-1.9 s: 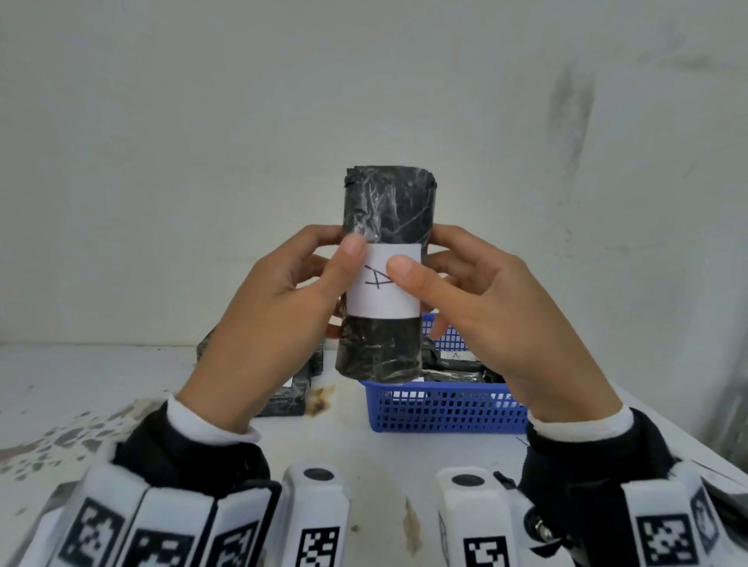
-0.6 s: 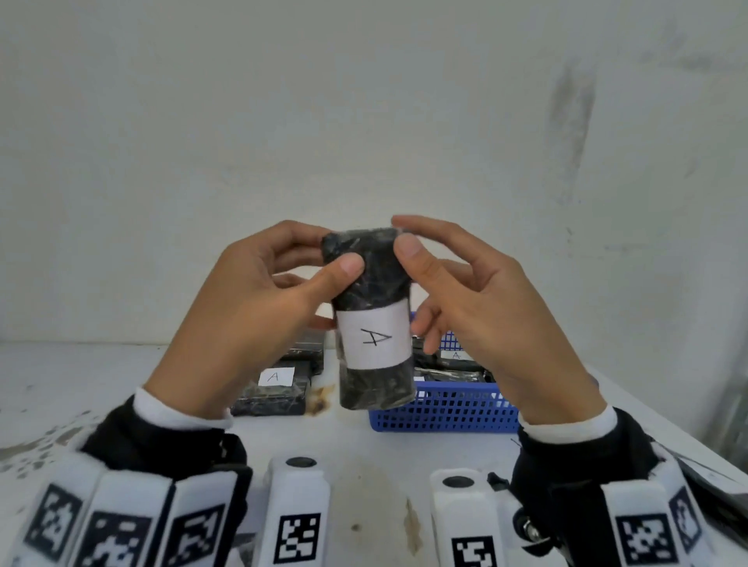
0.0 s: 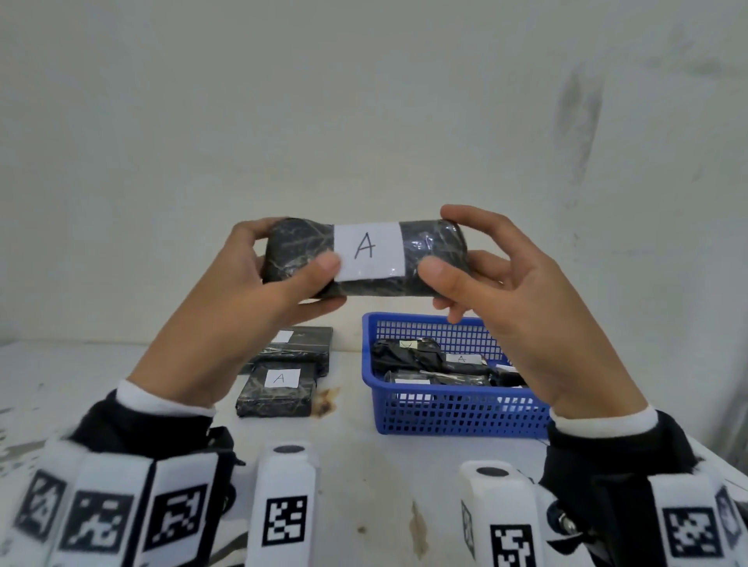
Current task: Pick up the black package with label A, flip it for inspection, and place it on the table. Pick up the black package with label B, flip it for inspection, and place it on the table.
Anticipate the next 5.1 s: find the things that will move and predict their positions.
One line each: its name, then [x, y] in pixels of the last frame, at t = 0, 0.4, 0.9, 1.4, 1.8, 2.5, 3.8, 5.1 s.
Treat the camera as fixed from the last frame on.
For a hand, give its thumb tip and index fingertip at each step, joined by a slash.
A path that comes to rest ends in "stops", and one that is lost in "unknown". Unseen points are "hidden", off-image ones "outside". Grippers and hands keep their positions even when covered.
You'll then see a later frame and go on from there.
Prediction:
slim black package with label A: [366, 256] [376, 261] [384, 265] [244, 286] [157, 354] [190, 373] [172, 375] [172, 375]
thick black package with label B: hidden hidden hidden [104, 529] [104, 529] [104, 529] [168, 425] [390, 259]
left hand: [338, 261]/[306, 216] [380, 271]/[320, 218] [369, 248]/[310, 226] [212, 267]/[219, 277] [131, 351]/[131, 355] [170, 360]/[164, 371] [102, 403]/[110, 436] [358, 268]/[347, 221]
right hand: [426, 264]/[437, 208] [416, 281]/[446, 214] [430, 254]/[456, 229] [302, 326]/[328, 294] [287, 401]/[303, 360] [293, 398]/[305, 373] [114, 428]/[159, 368] [445, 269]/[448, 215]

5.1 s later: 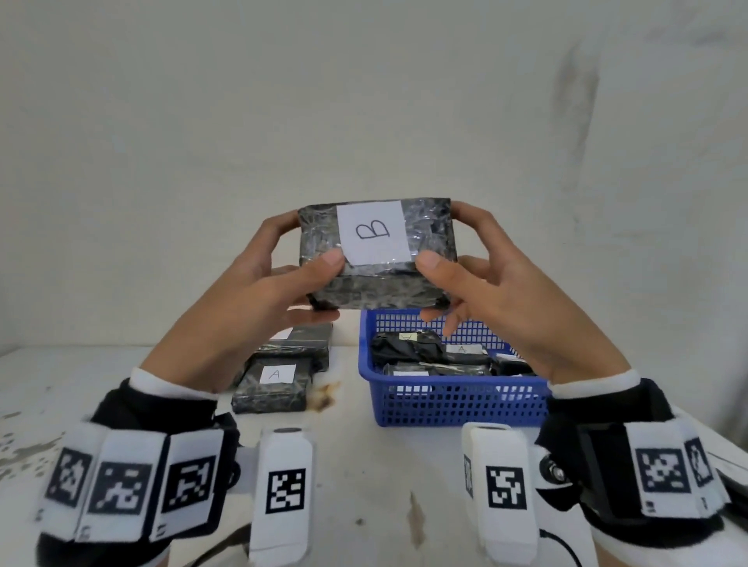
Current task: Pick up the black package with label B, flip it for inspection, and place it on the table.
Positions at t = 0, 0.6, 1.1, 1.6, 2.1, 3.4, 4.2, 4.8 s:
thick black package with label B: [376, 251] [390, 251] [397, 254] [403, 257] [393, 253] [384, 264] [392, 250] [378, 259]
left hand: [336, 261]/[328, 214] [356, 259]/[332, 194] [363, 253]/[348, 202] [384, 259]/[361, 203] [342, 233]/[349, 212] [365, 227]/[337, 191] [370, 245]/[352, 206] [330, 210]/[347, 203]
right hand: [424, 259]/[430, 204] [419, 258]/[437, 209] [421, 246]/[443, 212] [397, 254]/[435, 213] [429, 231]/[427, 212] [405, 244]/[423, 207] [401, 249]/[416, 211] [417, 229]/[410, 219]

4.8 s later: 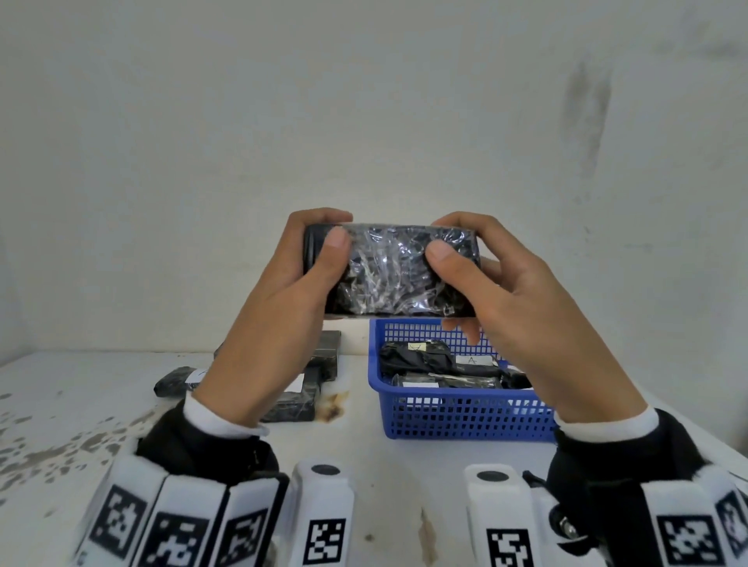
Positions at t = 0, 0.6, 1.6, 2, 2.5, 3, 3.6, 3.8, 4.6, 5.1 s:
thick black package with label B: [392, 270] [396, 260] [390, 263] [391, 270] [405, 267] [414, 245] [402, 249] [401, 251] [393, 233] [390, 241]
left hand: [348, 222]/[364, 215] [374, 244]/[336, 199] [380, 243]/[337, 199] [353, 222]/[337, 216] [399, 255]/[345, 198] [399, 264]/[349, 169] [361, 244]/[354, 172] [345, 231]/[358, 197] [385, 246]/[322, 187] [385, 238]/[339, 181]
right hand: [434, 241]/[426, 231] [416, 271]/[454, 176] [412, 251]/[426, 215] [444, 232]/[426, 227] [428, 250]/[450, 190] [434, 258]/[452, 169] [446, 246]/[439, 194] [460, 239]/[435, 205] [427, 237]/[452, 171] [422, 260]/[447, 185]

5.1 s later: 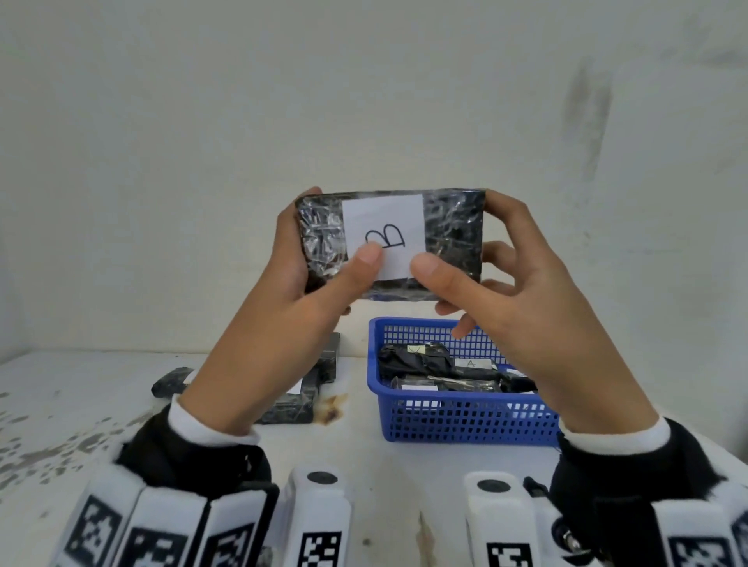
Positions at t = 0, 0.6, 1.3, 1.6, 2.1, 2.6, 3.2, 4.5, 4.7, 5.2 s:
thick black package with label B: [392, 243] [387, 256] [396, 264] [410, 253] [397, 251] [390, 264] [400, 256] [394, 275] [397, 275] [395, 252]
left hand: [387, 240]/[341, 183] [345, 205]/[338, 202] [373, 215]/[353, 201] [359, 238]/[360, 188] [381, 238]/[351, 199] [374, 231]/[354, 212] [379, 263]/[355, 201] [350, 214]/[347, 224] [367, 219]/[342, 201] [362, 238]/[342, 186]
right hand: [425, 263]/[449, 188] [456, 227]/[431, 211] [426, 245]/[432, 207] [451, 239]/[461, 174] [421, 259]/[437, 191] [438, 243]/[428, 212] [428, 237]/[445, 182] [448, 230]/[428, 239] [432, 236]/[424, 236] [434, 249]/[443, 177]

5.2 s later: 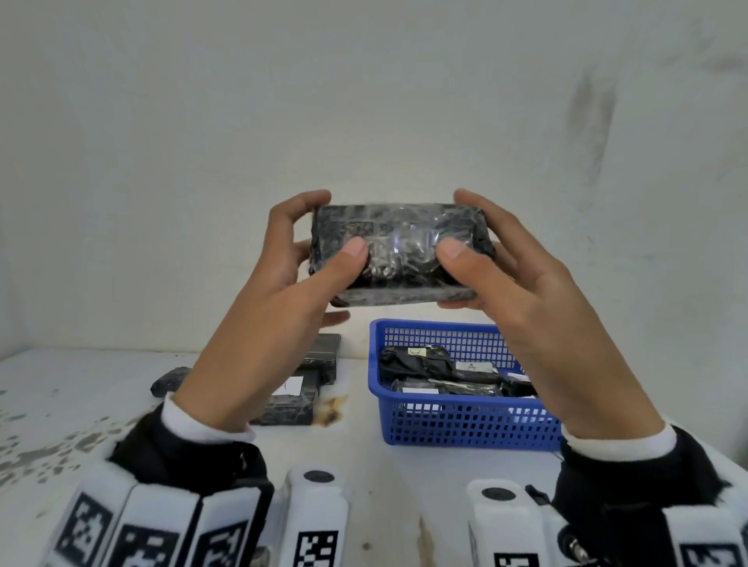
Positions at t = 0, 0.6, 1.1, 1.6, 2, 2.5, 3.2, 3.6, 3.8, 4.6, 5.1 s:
thick black package with label B: [401, 254] [403, 263] [401, 271] [408, 267] [403, 263] [396, 270] [404, 305] [408, 302] [402, 286] [398, 295] [402, 263]
left hand: [368, 239]/[348, 187] [389, 259]/[352, 197] [360, 237]/[351, 206] [382, 233]/[346, 198] [396, 263]/[347, 197] [377, 241]/[362, 230] [409, 256]/[357, 201] [411, 272]/[385, 214] [403, 274]/[384, 220] [377, 230]/[373, 248] [397, 260]/[368, 228]
right hand: [441, 252]/[449, 180] [431, 275]/[439, 215] [457, 247]/[441, 221] [439, 267]/[469, 182] [430, 276]/[446, 202] [439, 276]/[449, 274] [429, 269]/[422, 224] [427, 273]/[422, 225] [411, 281]/[415, 228] [399, 280]/[410, 244] [415, 275]/[448, 189]

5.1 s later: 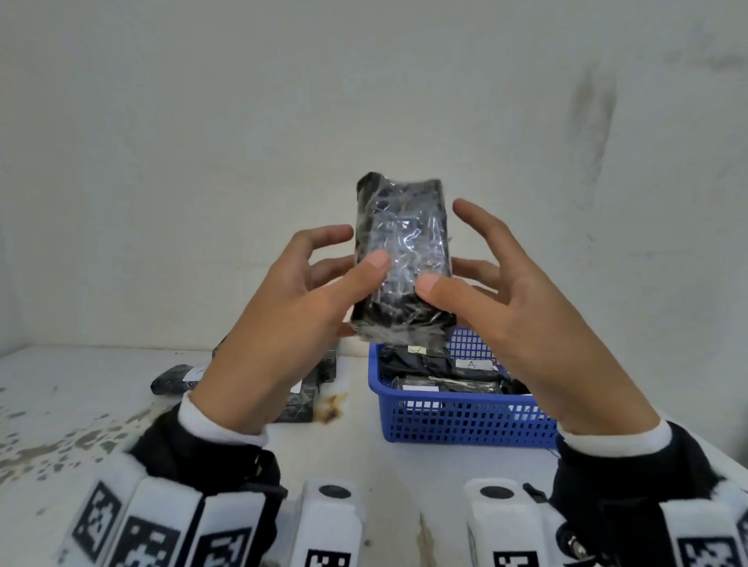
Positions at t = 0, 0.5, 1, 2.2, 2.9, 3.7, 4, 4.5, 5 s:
thick black package with label B: [403, 260] [405, 283] [417, 310] [413, 288] [403, 250] [404, 298] [403, 318] [356, 295] [175, 384]
left hand: [398, 257]/[369, 225] [415, 269]/[382, 219] [399, 271]/[395, 233] [410, 259]/[398, 262] [390, 268]/[345, 204] [385, 257]/[375, 246] [395, 260]/[394, 251] [326, 372]/[326, 271] [174, 418]/[154, 379]
right hand: [416, 272]/[449, 185] [434, 260]/[431, 216] [440, 253]/[426, 242] [422, 258]/[421, 235] [416, 264]/[457, 166] [408, 272]/[435, 184] [426, 268]/[432, 250] [388, 276]/[400, 256] [289, 373]/[307, 361]

